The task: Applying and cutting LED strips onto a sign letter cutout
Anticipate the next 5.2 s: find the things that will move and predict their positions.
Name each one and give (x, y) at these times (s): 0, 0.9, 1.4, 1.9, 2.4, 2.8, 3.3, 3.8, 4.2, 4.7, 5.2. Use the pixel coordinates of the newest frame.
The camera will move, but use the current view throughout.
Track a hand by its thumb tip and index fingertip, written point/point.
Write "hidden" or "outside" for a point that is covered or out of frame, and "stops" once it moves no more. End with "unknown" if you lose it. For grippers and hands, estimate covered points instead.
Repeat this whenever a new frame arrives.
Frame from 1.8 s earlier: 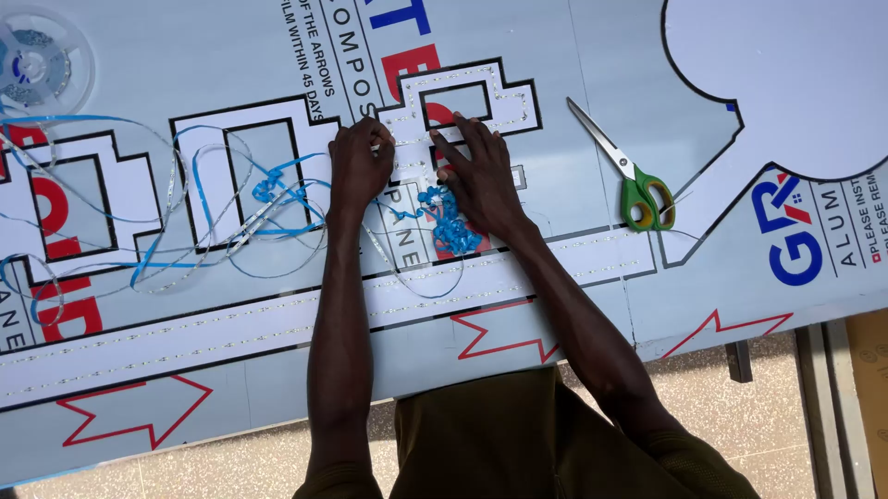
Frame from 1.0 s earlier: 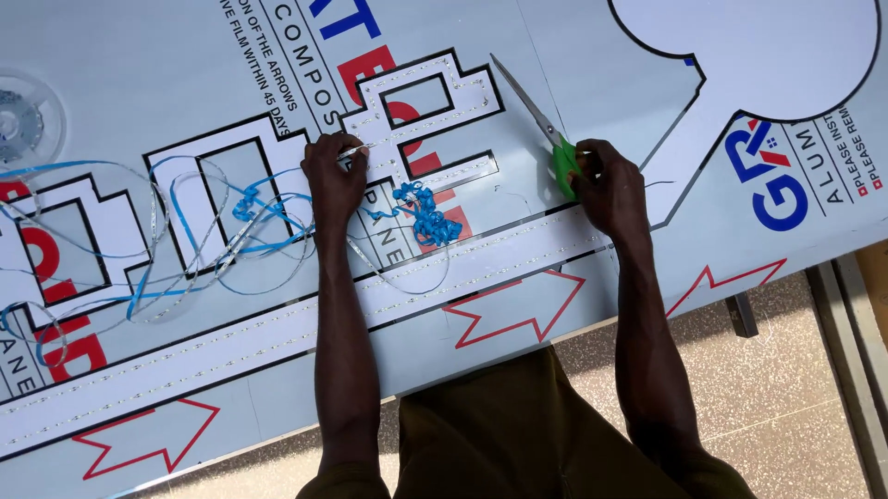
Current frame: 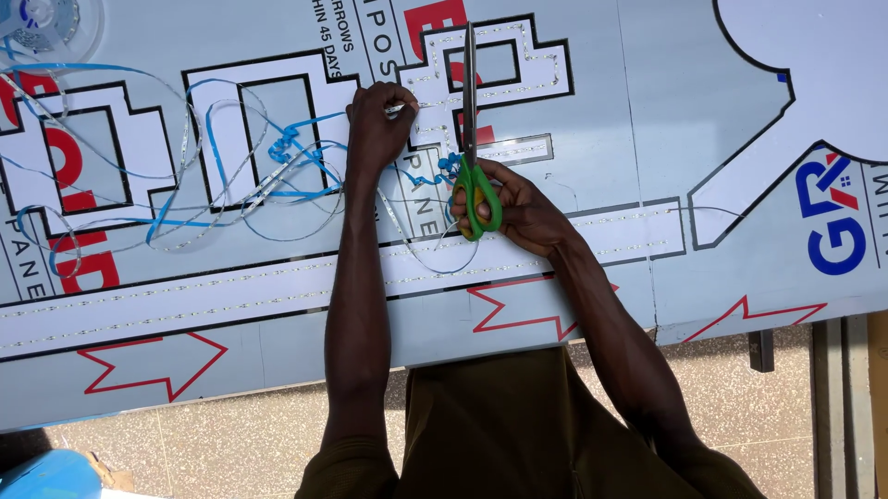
green-handled scissors: (470, 159) (561, 119) (605, 100) (492, 155) (452, 194) (442, 185) (443, 174) (441, 173) (441, 173) (441, 172) (490, 158)
left hand: (409, 109)/(415, 108) (410, 109)/(411, 108) (408, 108)/(412, 107) (412, 104)/(416, 105) (416, 101)/(419, 102) (414, 99)/(420, 105) (413, 99)/(421, 112) (415, 99)/(420, 112) (415, 100)/(422, 110) (415, 100)/(423, 106) (430, 107)/(402, 90)
right hand: (479, 215)/(462, 166) (553, 188)/(528, 141) (573, 170)/(565, 123) (484, 215)/(474, 181) (474, 214)/(431, 212) (454, 206)/(428, 207) (455, 194)/(432, 195) (452, 196)/(430, 194) (452, 196)/(429, 194) (450, 197)/(429, 194) (491, 191)/(473, 172)

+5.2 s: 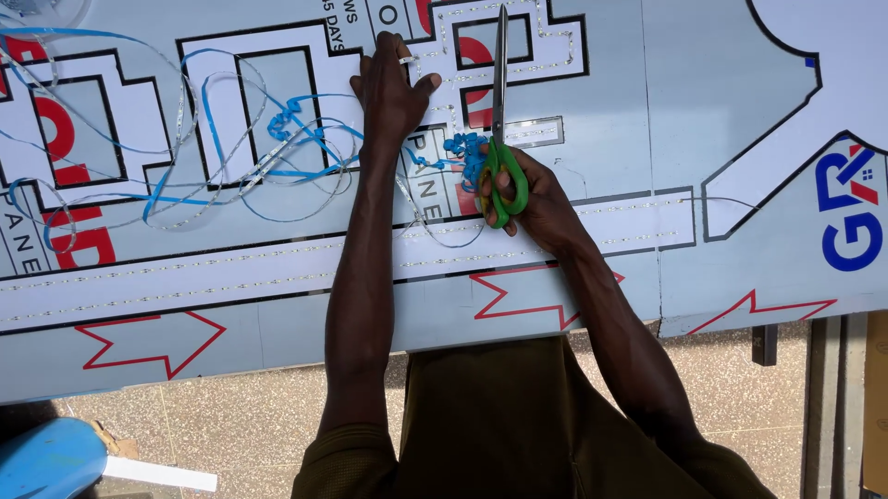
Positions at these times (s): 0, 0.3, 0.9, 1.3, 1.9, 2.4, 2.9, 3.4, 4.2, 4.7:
green-handled scissors: (497, 136) (520, 138) (611, 60) (614, 68) stops
long white LED strip: (273, 159) (271, 159) (208, 197) (255, 207) (244, 184) (166, 142) (165, 148) (149, 127) (222, 164) (225, 168)
tangled clump of blue backing tape: (468, 157) (468, 157) (468, 157) (468, 157) (468, 157) (310, 185) (333, 141) (276, 251) stops
left hand: (436, 81)/(406, 62) (409, 75)/(397, 61) (369, 195)/(354, 151) (459, 217)/(456, 170) (364, 181)/(362, 135) (10, 166)/outside (356, 191)/(337, 132) (272, 169)/(254, 114) (364, 155)/(393, 160) (366, 160)/(393, 164)
right hand: (498, 172)/(479, 151) (508, 192)/(502, 149) (626, 111)/(629, 84) (458, 201)/(445, 196) (456, 141)/(451, 135) (380, 138)/(384, 120) (361, 55)/(371, 56) (330, 108)/(335, 102) (342, 59)/(348, 54) (347, 59)/(345, 52)

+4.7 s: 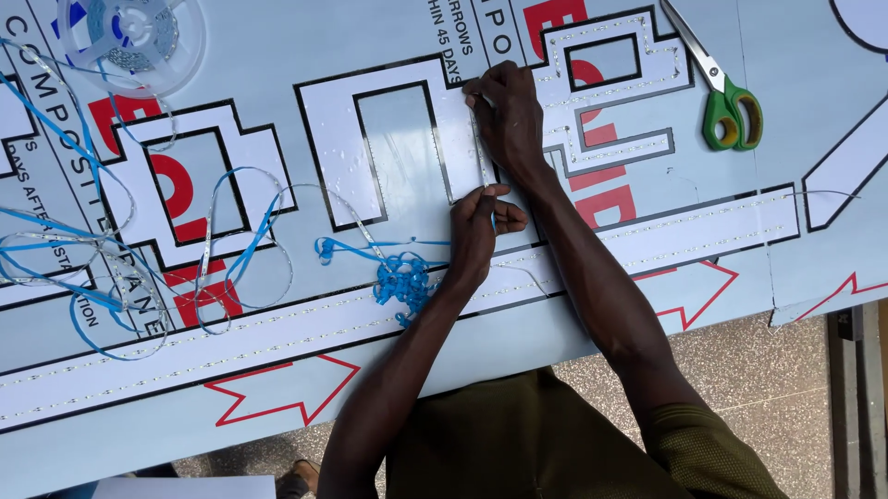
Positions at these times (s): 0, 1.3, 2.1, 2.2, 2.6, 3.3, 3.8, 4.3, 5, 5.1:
long white LED strip: (350, 212) (360, 226) (347, 208) (347, 205) (350, 209) (343, 196) (350, 221) (351, 219) (349, 215) (350, 211)
left hand: (490, 189)/(510, 190) (460, 173)/(460, 159) (449, 123)/(472, 87) (448, 123)/(472, 87) (473, 118)/(472, 90) (492, 148)/(481, 110) (488, 205)/(474, 188) (498, 208)/(480, 197) (473, 201)/(480, 193) (476, 202)/(483, 198)
right hand: (471, 94)/(466, 88) (489, 180)/(493, 158) (489, 179)/(494, 152) (489, 178)/(491, 153) (491, 186)/(485, 157) (491, 195)/(488, 172) (502, 245)/(505, 238) (513, 181)/(494, 170) (500, 187)/(484, 177) (499, 188)/(487, 183)

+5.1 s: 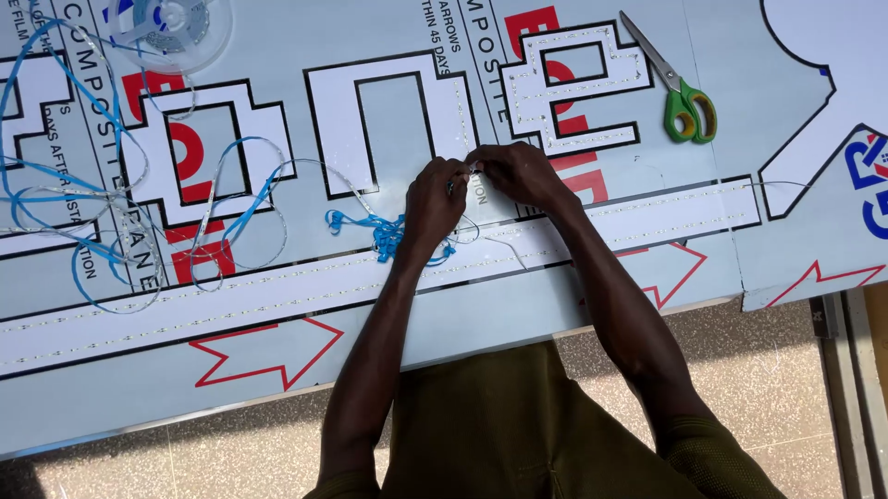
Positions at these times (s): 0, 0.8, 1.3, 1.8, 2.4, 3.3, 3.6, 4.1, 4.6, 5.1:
long white LED strip: (344, 180) (349, 185) (348, 184) (347, 183) (344, 181) (329, 169) (330, 175) (326, 174) (386, 115) (398, 110)
tangled clump of blue backing tape: (390, 237) (390, 237) (390, 237) (390, 237) (390, 237) (390, 237) (390, 237) (390, 237) (266, 68) (272, 80)
left hand: (461, 178)/(467, 175) (450, 169)/(451, 171) (444, 161)/(443, 169) (447, 162)/(446, 169) (431, 165)/(429, 173) (438, 158)/(437, 165) (448, 158)/(445, 163) (446, 148)/(442, 145) outside (444, 174)/(444, 164)
right hand: (482, 166)/(471, 163) (474, 163)/(473, 159) (479, 164)/(481, 161) (474, 159)/(472, 159) (469, 174)/(457, 175) (461, 174)/(451, 168) (465, 180)/(452, 176) (464, 184)/(446, 176) (450, 171)/(457, 156) (446, 138)/(440, 120)

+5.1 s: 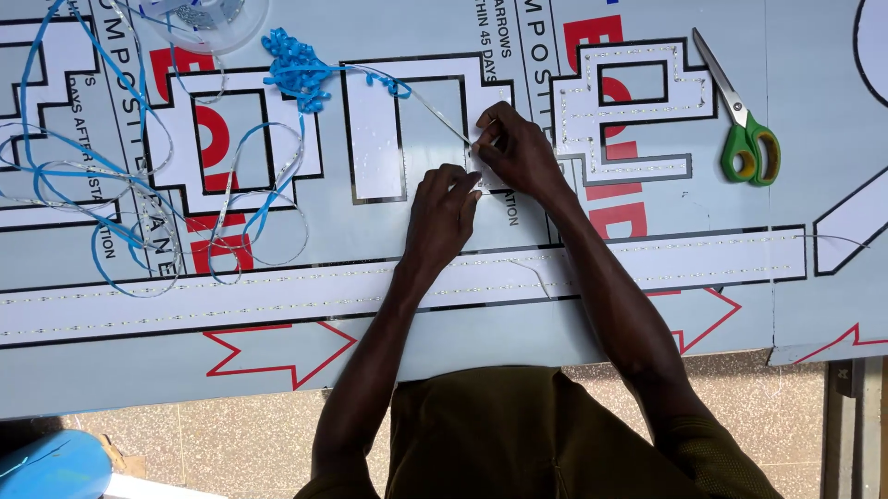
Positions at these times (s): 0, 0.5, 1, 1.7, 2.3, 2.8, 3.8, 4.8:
long white LED strip: (437, 115) (438, 148) (441, 127) (442, 123) (442, 116) (443, 105) (476, 114) (328, 149)
left hand: (478, 190)/(479, 179) (482, 206)/(485, 184) (482, 211)/(483, 176) (483, 212)/(482, 177) (484, 214)/(483, 177) (483, 214)/(481, 176) (455, 122)/(460, 88) (477, 58)/(470, 55)
right hand: (484, 149)/(480, 130) (476, 168)/(471, 167) (480, 153)/(477, 146) (478, 145)/(476, 139) (473, 133)/(478, 129) (472, 130)/(477, 126) (481, 180)/(478, 157) (458, 152)/(475, 108)

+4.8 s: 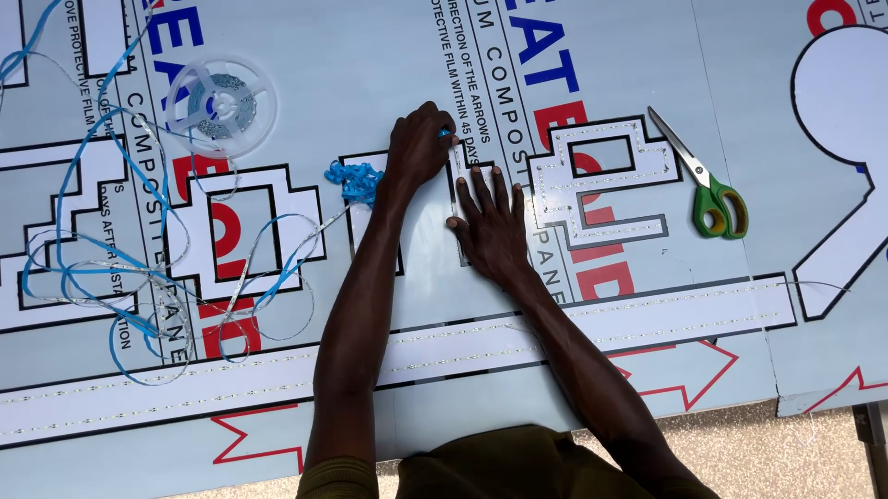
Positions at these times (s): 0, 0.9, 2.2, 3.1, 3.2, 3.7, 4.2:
long white LED strip: (326, 225) (327, 211) (364, 149) (365, 147) (365, 148) (365, 148) (426, 141)
tangled clump of blue backing tape: (357, 182) (362, 174) (306, 143) stops
left hand: (457, 137)/(450, 135) (281, 55)/(274, 58) (433, 134)/(432, 137) (433, 134)/(430, 140) (432, 137)/(429, 144) (432, 141)/(429, 147) (425, 142)/(412, 149)
right hand: (445, 219)/(458, 180) (446, 172)/(452, 143) (454, 150)/(450, 129) (453, 148)/(450, 143) (453, 150)/(451, 146) (455, 149)/(450, 149) (468, 154)/(450, 152)

